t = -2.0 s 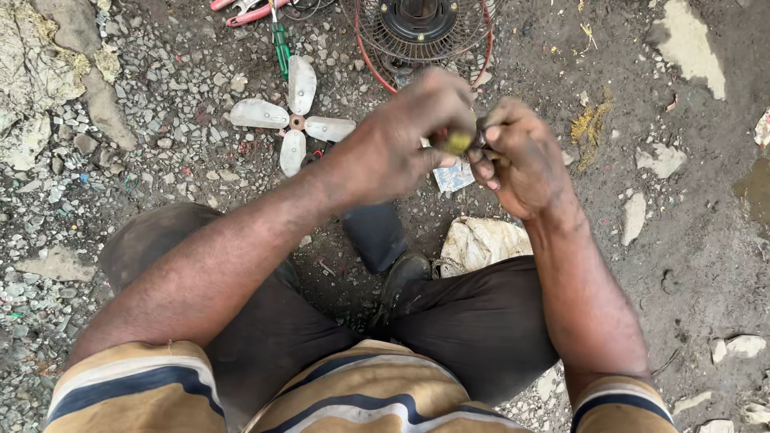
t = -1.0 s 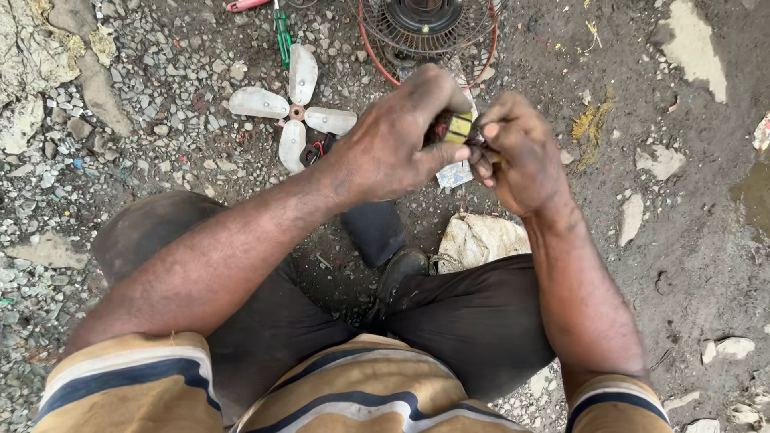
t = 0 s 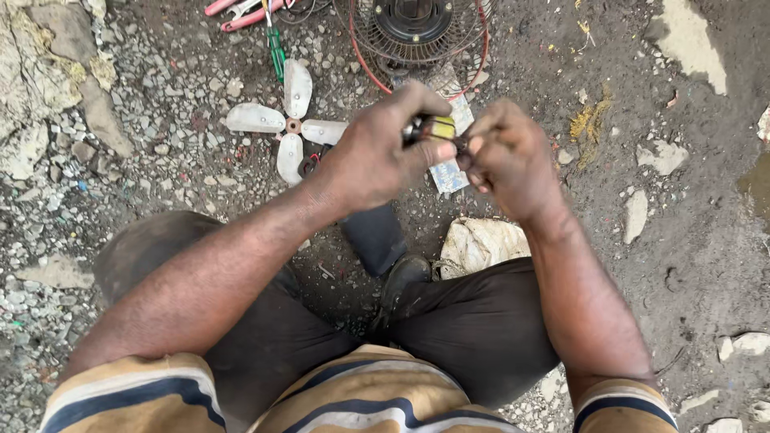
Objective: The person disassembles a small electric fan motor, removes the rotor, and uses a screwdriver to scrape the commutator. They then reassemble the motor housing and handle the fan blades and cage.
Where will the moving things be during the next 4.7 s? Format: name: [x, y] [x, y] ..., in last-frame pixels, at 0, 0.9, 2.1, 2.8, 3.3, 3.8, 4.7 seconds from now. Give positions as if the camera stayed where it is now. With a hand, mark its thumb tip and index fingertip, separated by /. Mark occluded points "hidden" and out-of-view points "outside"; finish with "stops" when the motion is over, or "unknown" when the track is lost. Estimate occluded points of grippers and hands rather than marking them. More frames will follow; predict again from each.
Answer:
yellow motor rotor with shaft: [442, 129] [426, 132] [437, 138] [431, 129] [427, 159] [438, 129] [432, 133]
small folded piece of sandpaper: hidden hidden [474, 166] [481, 175] [487, 167] [492, 159] [487, 168]
left hand: [459, 149]/[443, 121] [443, 154]/[435, 112] [460, 156]/[446, 114] [446, 145]/[432, 118] [446, 138]/[428, 138] [457, 153]/[443, 115] [449, 134]/[438, 116]
right hand: [476, 141]/[481, 143] [462, 144]/[465, 150] [468, 130]/[471, 144] [461, 148]/[476, 145] [457, 148]/[465, 160] [475, 141]/[481, 139] [472, 137]/[478, 141]

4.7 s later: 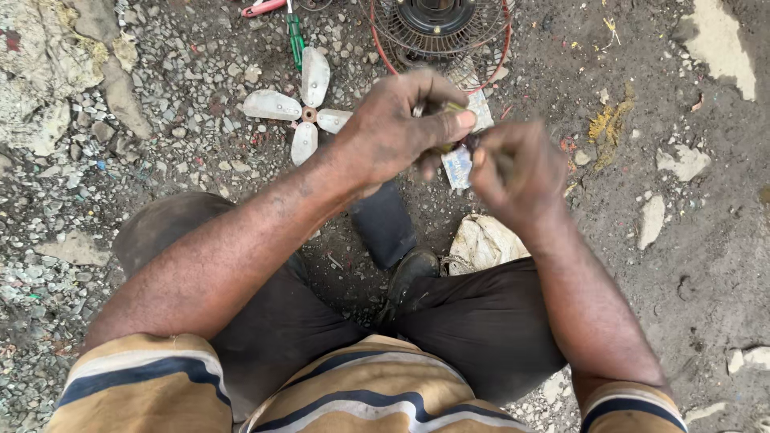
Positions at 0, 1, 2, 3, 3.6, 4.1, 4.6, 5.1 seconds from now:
yellow motor rotor with shaft: [450, 126] [469, 135] [457, 130] [444, 129] [436, 134] [419, 160] [443, 123] [448, 123]
small folded piece of sandpaper: [504, 165] hidden [492, 164] [489, 178] [489, 167] [472, 190] [492, 163] hidden
left hand: [469, 128]/[458, 110] [488, 161]/[473, 118] [482, 154]/[467, 110] [468, 152]/[459, 119] [454, 131]/[444, 121] [447, 128]/[432, 132] [466, 135]/[450, 118] [465, 149]/[451, 117]
right hand: [490, 132]/[497, 137] [499, 134]/[503, 133] [490, 134]/[490, 143] [492, 142]/[491, 141] [472, 149]/[484, 145] [462, 160]/[475, 159] [470, 149]/[473, 153] [481, 136]/[481, 137]

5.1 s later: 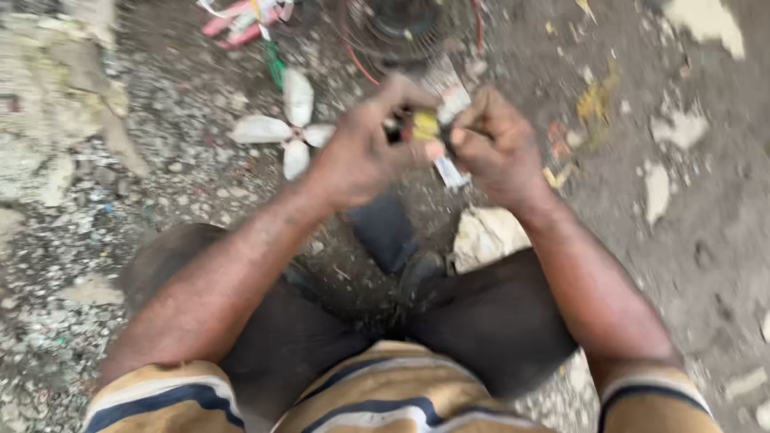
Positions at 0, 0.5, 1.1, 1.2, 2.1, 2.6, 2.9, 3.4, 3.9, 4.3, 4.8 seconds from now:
yellow motor rotor with shaft: [425, 125] [434, 119] [432, 125] [414, 146] [398, 152] [416, 124] [422, 127] [420, 130] [421, 124] [421, 126] [412, 147]
left hand: [443, 149]/[427, 119] [447, 144]/[433, 110] [443, 136]/[425, 103] [427, 127]/[417, 117] [419, 122]/[403, 130] [429, 138]/[412, 110] [436, 150]/[423, 114] [432, 154]/[425, 102] [429, 139]/[424, 126] [436, 131]/[427, 105] [424, 130]/[418, 127]
right hand: [459, 132]/[460, 134] [470, 126]/[471, 131] [459, 131]/[457, 133] [456, 147]/[464, 142] [444, 157]/[451, 159] [455, 135]/[464, 135] [457, 128]/[456, 131] [447, 131]/[451, 137] [451, 147]/[463, 150] [459, 131]/[459, 133] [451, 147]/[460, 153]

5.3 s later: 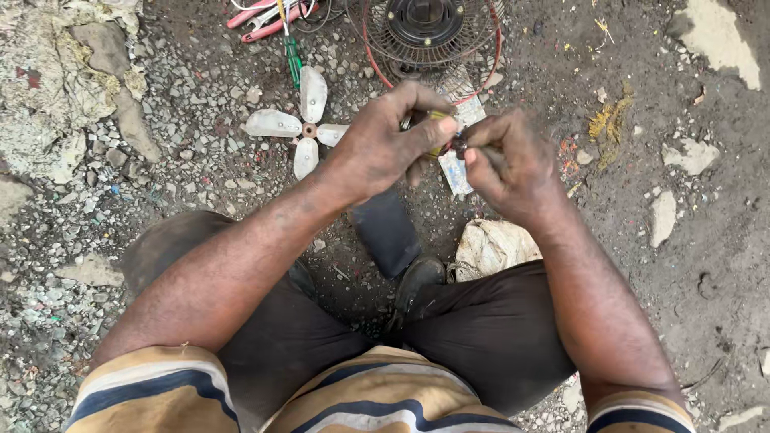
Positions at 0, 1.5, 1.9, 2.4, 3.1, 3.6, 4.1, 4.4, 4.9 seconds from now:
yellow motor rotor with shaft: [438, 132] [334, 101] [357, 116] [365, 111] [383, 101] [383, 140] [421, 123] [417, 130] [398, 159]
small folded piece of sandpaper: hidden [425, 71] [439, 110] [453, 76] [441, 103] hidden hidden hidden hidden
left hand: [450, 132]/[441, 121] [324, 55]/[337, 101] [344, 70]/[359, 111] [360, 67]/[364, 99] [385, 86]/[386, 76] [403, 109]/[391, 129] [444, 114]/[426, 107] [446, 115]/[428, 124] [433, 122]/[416, 146]
right hand: [478, 137]/[488, 137] [427, 80]/[423, 59] [398, 114]/[403, 94] [456, 87]/[453, 77] [429, 108]/[426, 93] [432, 123]/[438, 117] [469, 124]/[470, 139] [480, 135]/[479, 143] [453, 152]/[460, 155]

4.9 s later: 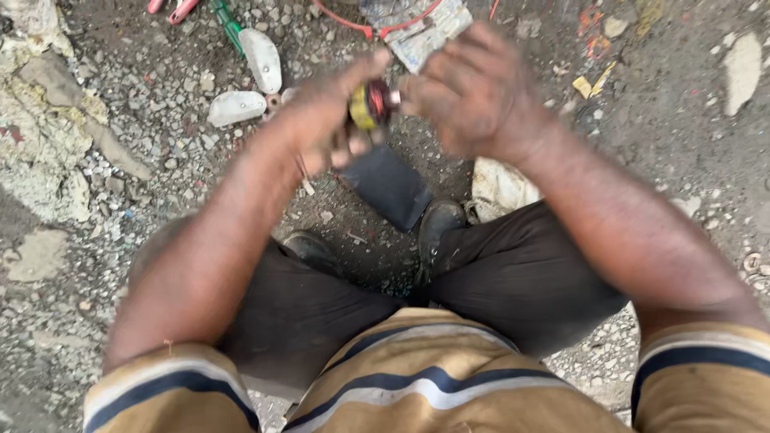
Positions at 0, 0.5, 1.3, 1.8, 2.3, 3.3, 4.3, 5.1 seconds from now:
yellow motor rotor with shaft: [366, 106] [352, 64] [381, 98] [374, 96] [354, 89] [354, 89] hidden hidden
round motor end cap with green brush plate: [478, 58] [478, 58] [480, 59] [503, 68] [517, 278] [455, 174] [424, 64] [414, 48]
left hand: [384, 51]/[381, 85] [387, 75]/[362, 50] [392, 93]/[379, 68] [428, 72]/[425, 61] [455, 224]/[468, 114] [420, 222]/[449, 133] [408, 75]/[419, 52] [406, 56]/[403, 20]
right hand: [414, 83]/[430, 81] [395, 162]/[395, 135] [455, 92]/[473, 29] [491, 113]/[495, 38] [511, 250]/[518, 158] [473, 248]/[516, 139] [438, 90]/[438, 67] [442, 59]/[451, 51]

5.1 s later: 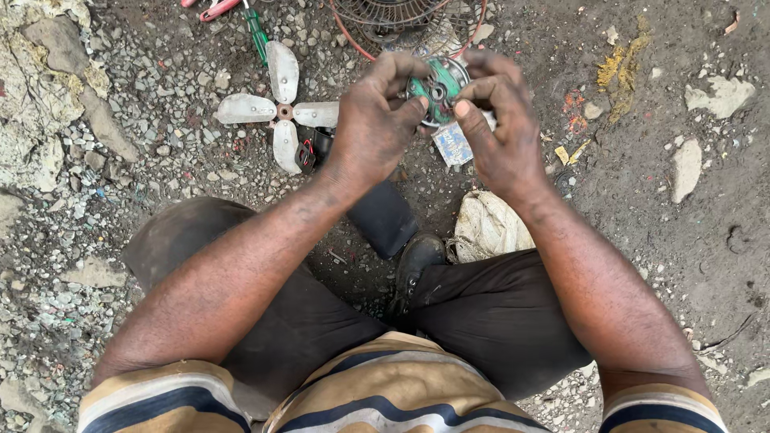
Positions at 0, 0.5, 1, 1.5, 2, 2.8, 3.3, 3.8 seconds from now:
round motor end cap with green brush plate: [438, 91] [439, 80] [454, 94] [456, 91] [456, 88] [455, 93] [456, 93] [452, 100]
left hand: [425, 97]/[427, 66] [423, 91]/[417, 47] [438, 109]/[434, 72] [441, 107]/[440, 81] [441, 106]/[442, 84] [437, 106]/[438, 90] [440, 105]/[448, 87] [429, 104]/[446, 95]
right hand: [457, 106]/[463, 102] [456, 112]/[459, 79] [454, 106]/[465, 87] [458, 101]/[467, 89] [456, 105]/[463, 98] [448, 112]/[454, 100] [452, 108]/[454, 103] [448, 115]/[451, 108]

